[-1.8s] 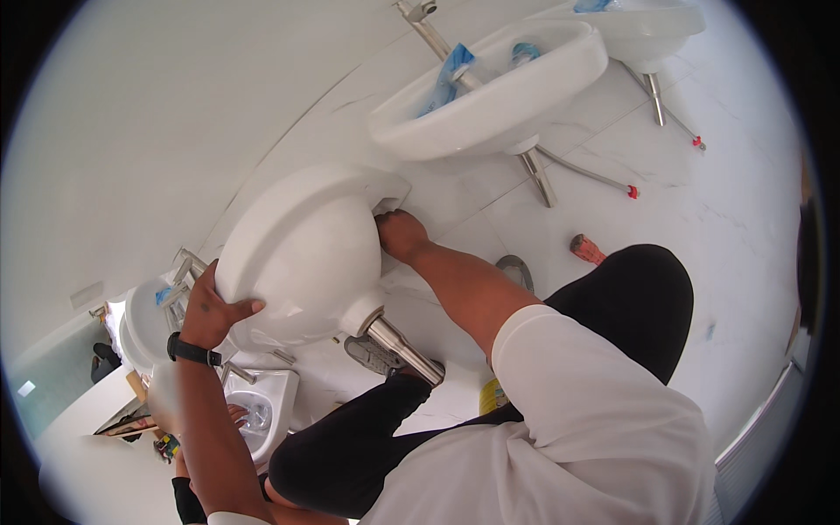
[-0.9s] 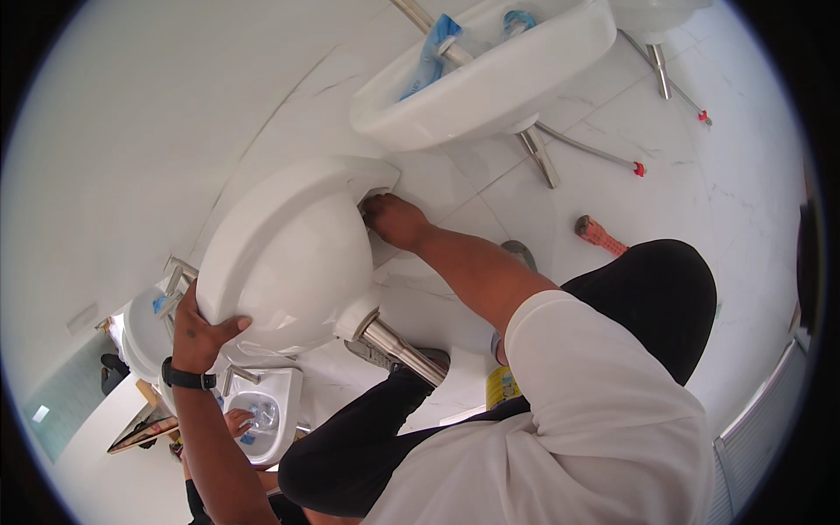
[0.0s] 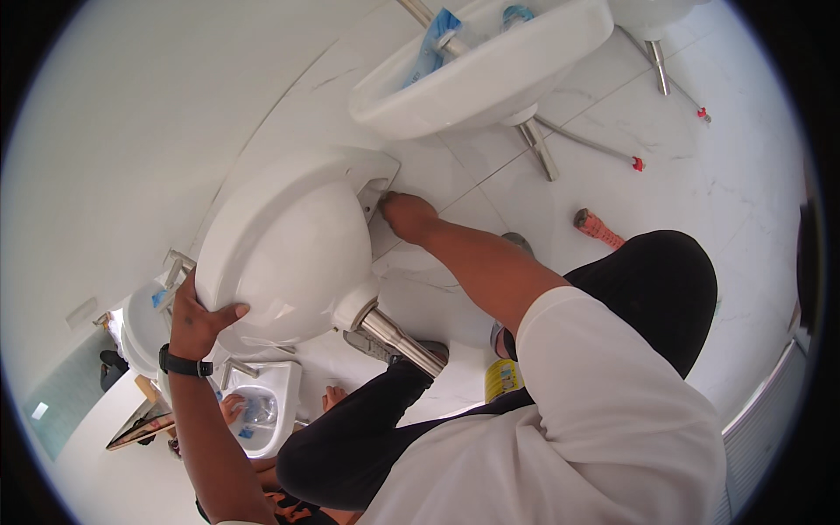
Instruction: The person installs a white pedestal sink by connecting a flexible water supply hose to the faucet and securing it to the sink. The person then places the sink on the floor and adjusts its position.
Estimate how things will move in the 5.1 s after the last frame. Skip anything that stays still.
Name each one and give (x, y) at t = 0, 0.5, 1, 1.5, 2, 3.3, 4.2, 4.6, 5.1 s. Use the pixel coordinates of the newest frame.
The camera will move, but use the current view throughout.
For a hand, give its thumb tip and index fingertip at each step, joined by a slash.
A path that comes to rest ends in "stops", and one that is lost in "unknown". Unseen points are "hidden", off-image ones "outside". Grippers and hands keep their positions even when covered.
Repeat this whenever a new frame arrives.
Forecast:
right hand: (389, 215)/(384, 213) (408, 201)/(396, 198) (374, 211)/(368, 209) (382, 216)/(373, 213) (409, 215)/(404, 213) (377, 211)/(370, 211) (377, 207)/(370, 208) (376, 206)/(369, 207) (382, 212)/(375, 211)

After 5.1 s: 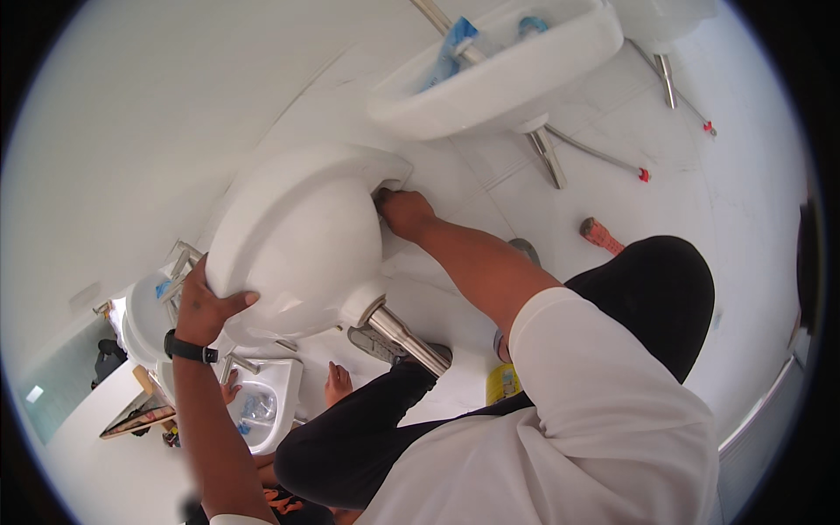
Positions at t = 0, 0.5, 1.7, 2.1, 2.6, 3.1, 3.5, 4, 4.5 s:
white ceramic sink with faucet and drain: (298, 244) (295, 261) (340, 296) (338, 319) (346, 309) (359, 299) (367, 304) (362, 319) (355, 349)
small metal fitting: hidden (424, 235) (274, 268) (228, 362) (218, 443) hidden hidden hidden hidden
left hand: (255, 298)/(235, 252) (268, 296)/(246, 254) (362, 317)/(337, 292) (366, 319)/(360, 296) (388, 269)/(374, 247) (386, 325)/(356, 295) (377, 341)/(340, 307) (337, 391)/(293, 351) (258, 491)/(252, 481)
right hand: (393, 213)/(386, 212) (430, 234)/(436, 234) (277, 283)/(281, 257) (234, 371)/(232, 354) (218, 443)/(215, 437) (230, 431)/(243, 358) unknown

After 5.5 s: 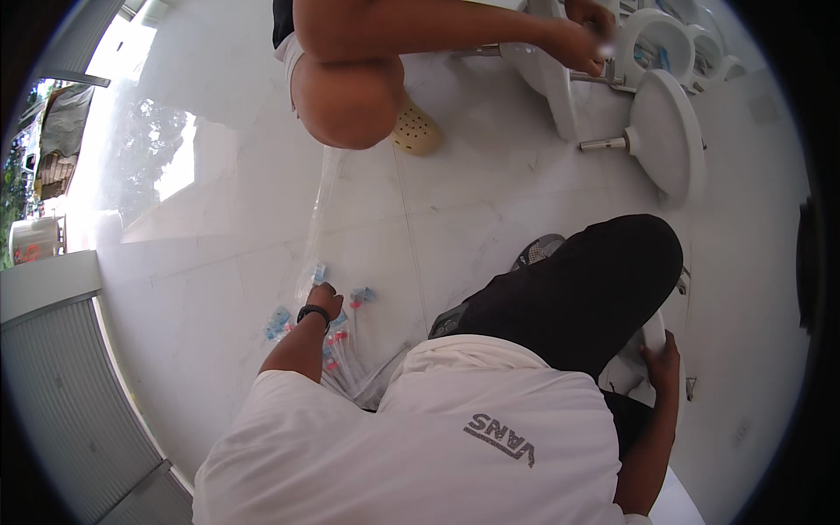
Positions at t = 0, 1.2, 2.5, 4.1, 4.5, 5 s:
gray flexible hose with red connector: hidden hidden (310, 240) (745, 383) (740, 372) (715, 353)
clear plastic hose sleeve: hidden hidden (310, 240) (753, 381) (748, 369) (720, 351)
bundle of plastic-wrapped hoses: (344, 357) (325, 267) (324, 251) hidden hidden hidden
left hand: (343, 298)/(332, 293) (264, 159)/(274, 166) (324, 234)/(320, 224) (748, 376)/(747, 360) (750, 350)/(741, 344) (731, 333)/(730, 323)
right hand: (644, 350)/(660, 330) (642, 349)/(661, 333) (640, 350)/(660, 334) (749, 408)/(750, 397) (747, 401)/(743, 394) (732, 373)/(723, 371)

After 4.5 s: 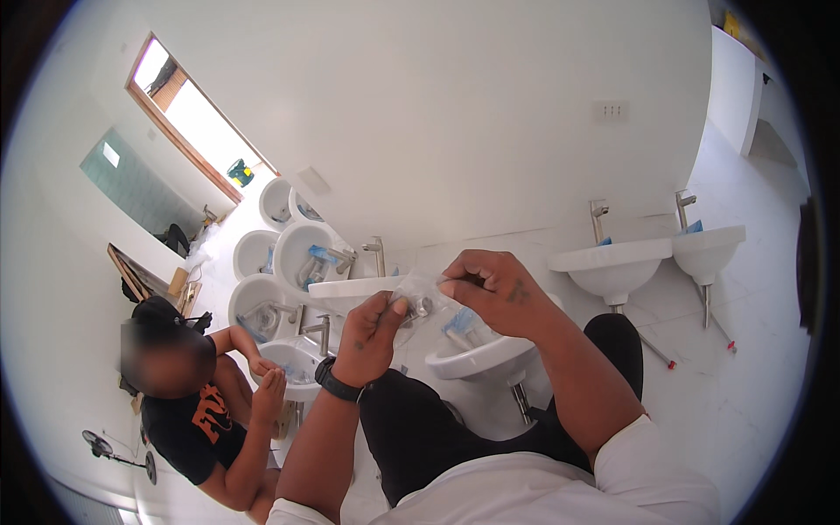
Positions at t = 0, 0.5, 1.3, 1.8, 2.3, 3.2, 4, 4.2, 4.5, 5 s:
gray flexible hose with red connector: (420, 315) (423, 340) (439, 372) (439, 373) (440, 374) hidden (449, 370) (442, 366) (449, 364) (456, 370)
clear plastic hose sleeve: (419, 299) (423, 331) (437, 369) (439, 369) (440, 369) (440, 369) (448, 361) (439, 357) (444, 357) (452, 365)
left hand: (401, 305)/(408, 310) (413, 314)/(410, 312) (411, 339)/(414, 345) (415, 334)/(419, 348) (431, 334)/(433, 347) (425, 343)/(423, 354) (436, 340)/(438, 341) (422, 331)/(425, 338) (424, 333)/(425, 336) (430, 332)/(429, 347)
right hand: (446, 285)/(450, 286) (438, 309)/(447, 314) (417, 342)/(427, 344) (425, 340)/(433, 333) (437, 339)/(442, 343) (436, 335)/(446, 337) (446, 297)/(453, 299) (439, 336)/(440, 319) (436, 337)/(435, 322) (436, 333)/(443, 328)

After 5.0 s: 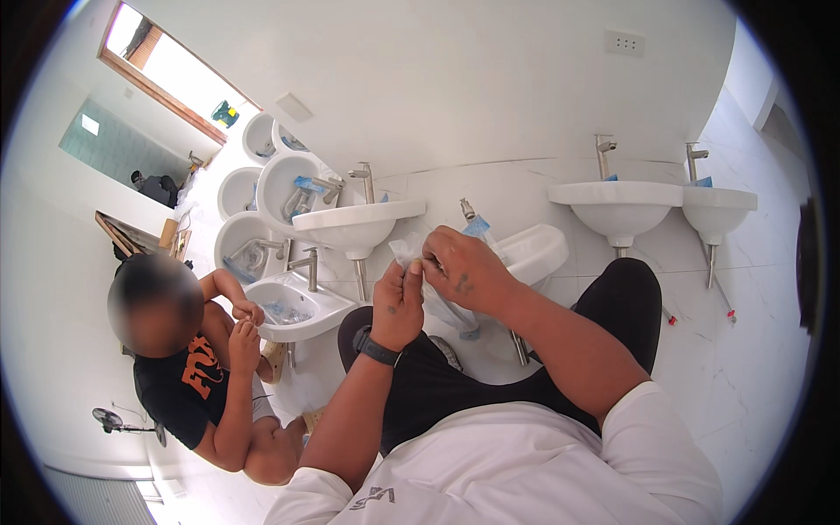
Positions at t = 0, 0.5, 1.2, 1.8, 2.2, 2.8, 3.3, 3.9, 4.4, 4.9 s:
gray flexible hose with red connector: (449, 307) (461, 298) (427, 311) (566, 198) (631, 147) (626, 175) (640, 189) (641, 133) (589, 180) (569, 180)
clear plastic hose sleeve: (444, 302) (457, 295) (427, 307) (484, 268) (506, 306) (513, 339) (517, 357) (372, 378) (400, 499) outside
left hand: (419, 264)/(418, 281) (410, 258)/(419, 271) (415, 263)/(413, 253) (483, 308)/(473, 298) (481, 345)/(484, 326) (470, 349)/(484, 349) (502, 329)/(506, 350) (280, 378)/(285, 353) outside outside
right hand: (425, 265)/(434, 259) (446, 242)/(443, 238) (423, 252)/(430, 232) (708, 71)/(688, 55) (685, 83)/(676, 90) (652, 55)/(632, 58) (678, 39)/(667, 50) (660, 90)/(626, 100) (587, 115)/(572, 123) (551, 120)/(543, 126)

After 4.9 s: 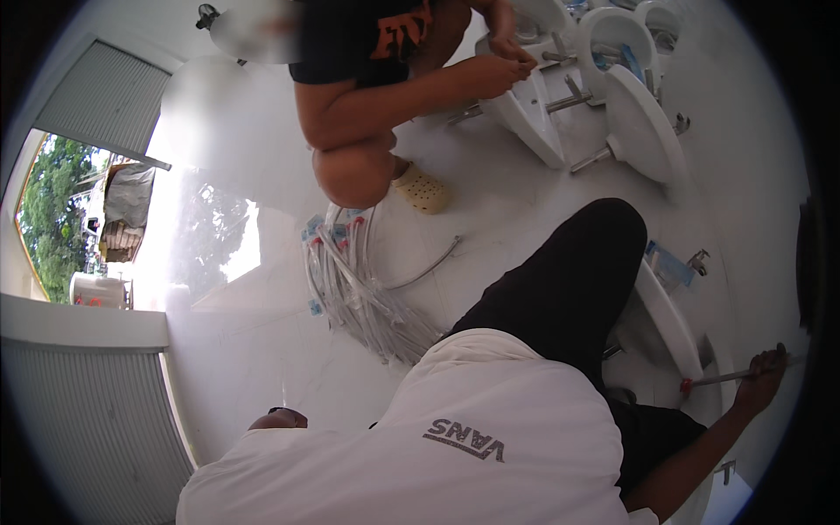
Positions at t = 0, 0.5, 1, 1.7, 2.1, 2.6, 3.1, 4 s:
gray flexible hose with red connector: (745, 374) (743, 294) (761, 316) (705, 459) (692, 428) (697, 423) stops
drain trap in blue-topped clear bag: (667, 269) (667, 269) (667, 269) (671, 287) (650, 288) (709, 271) (734, 289) (743, 295)
left hand: (294, 433)/(293, 429) (654, 244)/(659, 194) (762, 133)/(764, 142) (658, 289)/(655, 257) (648, 282)/(645, 244) (697, 242)/(703, 230) (726, 279)/(718, 267) (646, 345)/(661, 333)
right hand: (784, 352)/(778, 342) (736, 321)/(719, 307) (708, 399)/(702, 394) (696, 477)/(695, 481) (684, 451)/(680, 455) (691, 448)/(687, 451) (690, 444)/(687, 447) (685, 442)/(688, 436)

